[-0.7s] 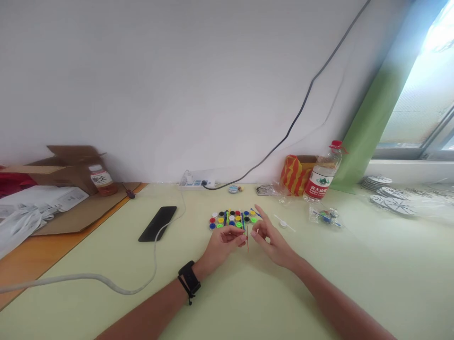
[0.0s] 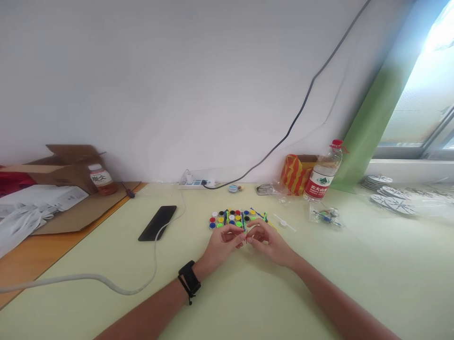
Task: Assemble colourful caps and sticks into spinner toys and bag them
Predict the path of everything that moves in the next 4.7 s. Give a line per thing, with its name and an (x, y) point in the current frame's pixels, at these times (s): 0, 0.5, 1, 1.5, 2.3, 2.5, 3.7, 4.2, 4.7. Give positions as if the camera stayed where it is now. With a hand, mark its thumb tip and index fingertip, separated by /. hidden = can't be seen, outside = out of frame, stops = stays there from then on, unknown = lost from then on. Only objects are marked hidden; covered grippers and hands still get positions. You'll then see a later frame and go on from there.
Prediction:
right hand: (248, 239)/(248, 231) (252, 233)/(252, 219) (250, 236)/(251, 232) (254, 229)/(256, 246) (251, 234)/(248, 228) (253, 228)/(266, 250) (250, 236)/(254, 238) (251, 236)/(248, 224) (249, 237)/(253, 239)

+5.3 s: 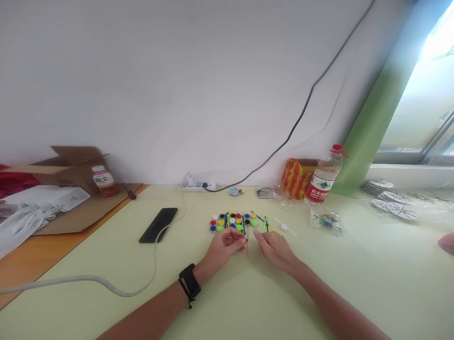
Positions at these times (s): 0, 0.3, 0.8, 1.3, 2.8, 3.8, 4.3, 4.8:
red spinner with pointer: (247, 240) (247, 240) (246, 240) (246, 241) (278, 214) (277, 219) stops
left hand: (249, 240)/(245, 238) (249, 240)/(245, 238) (249, 240)/(245, 238) (249, 240)/(245, 239) (250, 240)/(249, 250) stops
right hand: (253, 233)/(262, 251) (250, 238)/(256, 245) (252, 235)/(264, 254) (247, 243)/(249, 251) (279, 215)/(280, 217) (280, 222)/(281, 225) (282, 222)/(285, 221) (265, 233)/(259, 223)

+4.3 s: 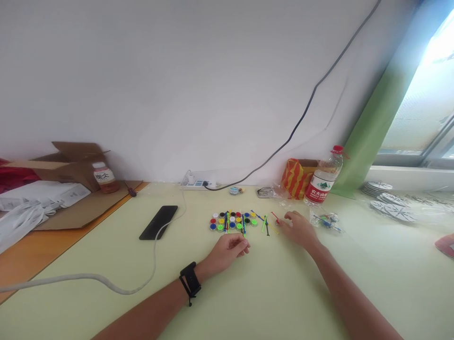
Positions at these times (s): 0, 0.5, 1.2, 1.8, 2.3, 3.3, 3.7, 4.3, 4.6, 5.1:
green spinner with pointer: (266, 223) (266, 222) (263, 221) (263, 221) (262, 220) (261, 225) (258, 226) (260, 232) (260, 228) (245, 238)
left hand: (252, 241)/(249, 251) (252, 242)/(249, 252) (252, 242)/(249, 252) (252, 243)/(249, 252) (252, 243)/(249, 253) (252, 244)/(249, 253) (252, 246)/(249, 254) (251, 246)/(249, 254) (251, 246)/(249, 254) (250, 243)/(249, 238)
right hand: (281, 222)/(284, 221) (265, 232)/(259, 223) (262, 236)/(261, 232) (263, 235)/(262, 233) (264, 235)/(262, 228) (268, 227)/(260, 219) (267, 235)/(256, 220) (264, 237)/(255, 231) (265, 232)/(262, 234) (249, 237)/(248, 244)

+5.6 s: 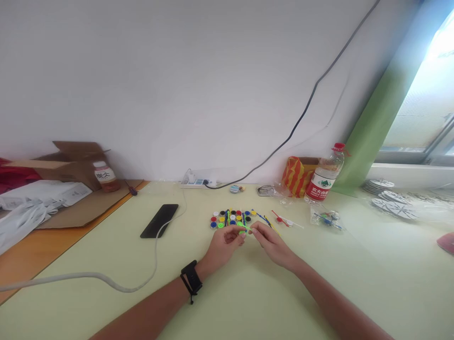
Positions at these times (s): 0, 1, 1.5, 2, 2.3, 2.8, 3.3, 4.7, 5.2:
right hand: (253, 230)/(253, 238) (251, 241)/(255, 251) (251, 239)/(258, 247) (252, 240)/(253, 244) (252, 241)/(252, 246) (255, 238)/(252, 241) (254, 238)/(253, 242) (259, 227)/(262, 246) (250, 235)/(257, 246)

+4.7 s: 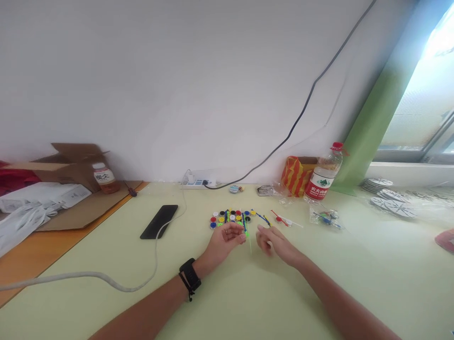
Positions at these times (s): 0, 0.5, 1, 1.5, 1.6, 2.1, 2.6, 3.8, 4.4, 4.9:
green spinner with pointer: (248, 235) (248, 236) (268, 224) (280, 222) hidden hidden hidden hidden (285, 224) (285, 224)
yellow spinner with pointer: (253, 212) (253, 212) (253, 212) (253, 212) (253, 212) (253, 212) (254, 213) (254, 235) (244, 237) (244, 237)
left hand: (247, 238)/(244, 231) (249, 240)/(245, 233) (248, 236)/(246, 232) (248, 237)/(247, 236) (248, 237)/(247, 237) (248, 238)/(247, 238) (248, 239)/(246, 238) (248, 248)/(250, 236) (249, 243)/(248, 237) (250, 241)/(250, 236)
right hand: (258, 227)/(261, 245) (249, 235)/(256, 245) (270, 224)/(275, 231) (280, 223)/(278, 222) (276, 224)/(273, 225) (273, 215)/(275, 221) (272, 220)/(269, 221) (272, 229)/(268, 232) (252, 242)/(255, 240) (250, 237)/(247, 239)

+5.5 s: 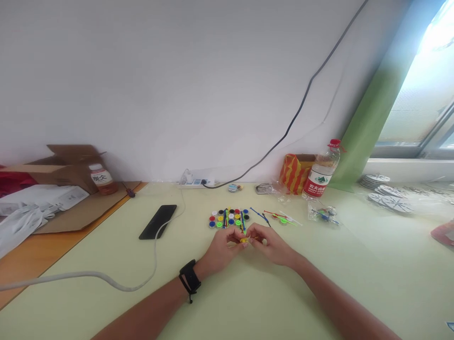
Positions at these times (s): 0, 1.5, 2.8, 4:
yellow spinner with pointer: (245, 240) (245, 233) (247, 234) (278, 216)
left hand: (251, 245)/(247, 244) (245, 235)/(243, 229) (247, 238)/(244, 231) (248, 237)/(246, 236)
right hand: (250, 240)/(249, 242) (249, 233)/(249, 232) (247, 236)/(251, 245) (271, 228)/(270, 228)

